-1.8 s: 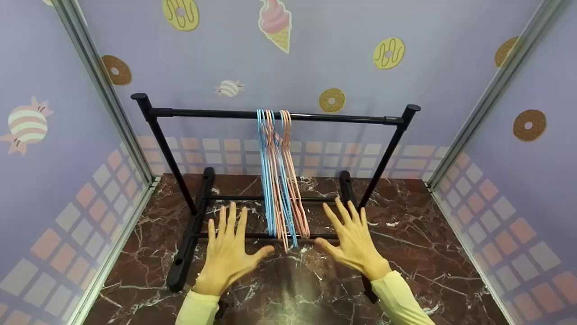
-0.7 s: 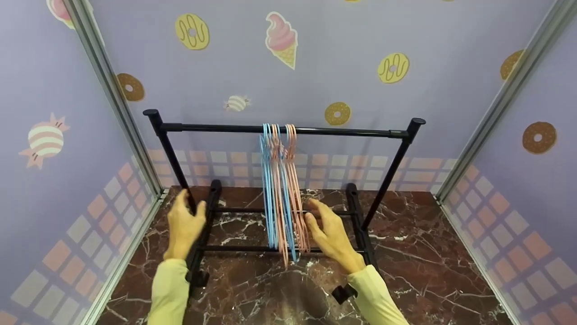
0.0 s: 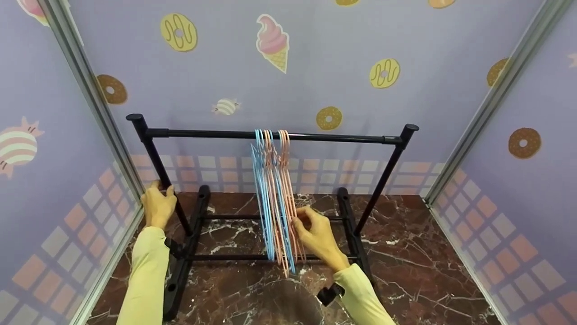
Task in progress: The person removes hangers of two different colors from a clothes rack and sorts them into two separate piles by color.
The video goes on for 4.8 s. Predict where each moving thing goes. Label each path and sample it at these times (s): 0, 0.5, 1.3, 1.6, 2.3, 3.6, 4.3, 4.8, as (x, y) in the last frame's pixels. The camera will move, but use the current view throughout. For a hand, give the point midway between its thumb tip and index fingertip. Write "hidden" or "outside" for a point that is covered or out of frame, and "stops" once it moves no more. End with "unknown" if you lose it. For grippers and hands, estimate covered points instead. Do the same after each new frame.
pink wire hanger: (290, 203) (297, 200) (339, 225) (367, 255) (400, 257) (402, 270) (398, 274) (397, 273)
right hand: (289, 213) (300, 213) (362, 254) (392, 291) (404, 299) (405, 303) (405, 306) (403, 292)

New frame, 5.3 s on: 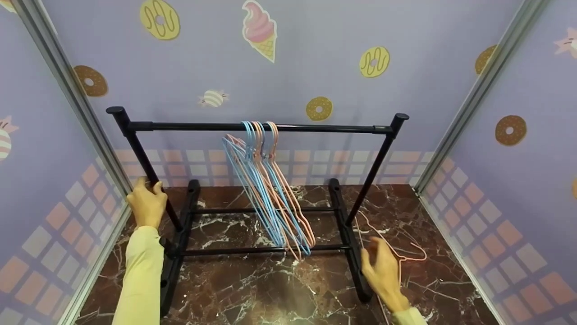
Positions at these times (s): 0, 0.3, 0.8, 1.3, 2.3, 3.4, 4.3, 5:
pink wire hanger: (287, 194) (287, 194) (287, 194) (283, 189) (304, 176) (364, 236) (406, 259) (393, 264)
right hand: (363, 240) (335, 220) (297, 194) (293, 193) (320, 194) (373, 271) (403, 294) (400, 294)

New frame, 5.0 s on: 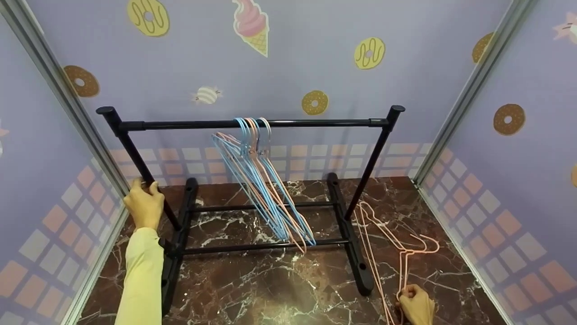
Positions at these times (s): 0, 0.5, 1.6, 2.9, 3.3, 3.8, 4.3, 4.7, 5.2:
pink wire hanger: (278, 189) (278, 189) (278, 189) (278, 187) (282, 184) (292, 179) (317, 210) (339, 225) (364, 237)
right hand: (400, 287) (399, 288) (347, 226) (281, 185) (286, 184) (306, 190) (334, 233) (353, 250) (375, 260)

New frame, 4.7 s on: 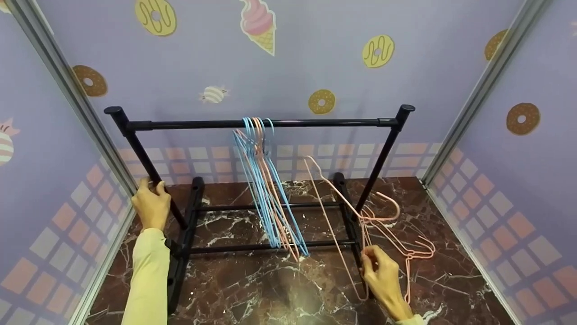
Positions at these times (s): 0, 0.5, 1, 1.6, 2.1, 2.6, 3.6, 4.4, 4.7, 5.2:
pink wire hanger: (345, 226) (371, 238) (402, 246) (405, 247) (399, 252) stops
right hand: (360, 252) (382, 262) (405, 269) (409, 270) (404, 272) (408, 278) (385, 240) (316, 193) (298, 185) (280, 181)

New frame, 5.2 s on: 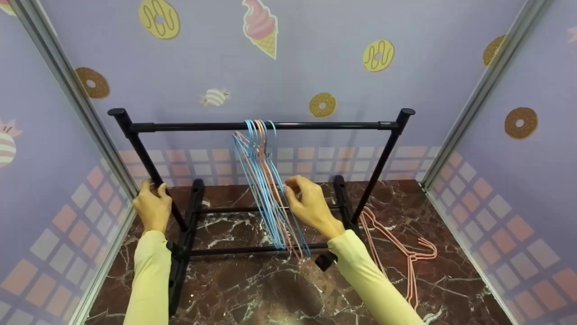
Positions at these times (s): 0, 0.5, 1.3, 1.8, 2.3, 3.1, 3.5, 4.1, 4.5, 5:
blue wire hanger: (282, 194) (281, 193) (311, 195) (315, 248) (288, 296) (300, 306) stops
right hand: (281, 184) (281, 187) (334, 208) (338, 245) (321, 287) (326, 295) (326, 292) (304, 209) (282, 190) (270, 186)

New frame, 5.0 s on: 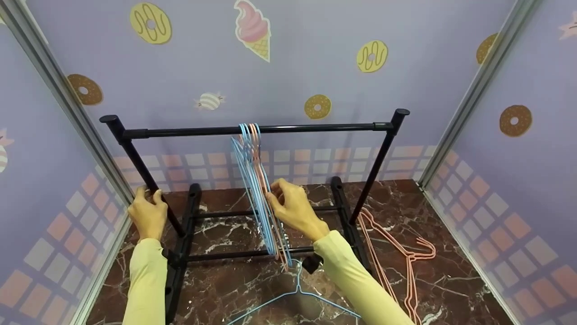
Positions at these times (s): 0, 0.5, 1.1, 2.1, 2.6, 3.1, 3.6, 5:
blue wire hanger: (271, 200) (274, 197) (283, 187) (314, 248) (294, 296) (298, 303) stops
right hand: (266, 190) (273, 190) (292, 190) (346, 246) (330, 285) (330, 290) (329, 292) (282, 189)

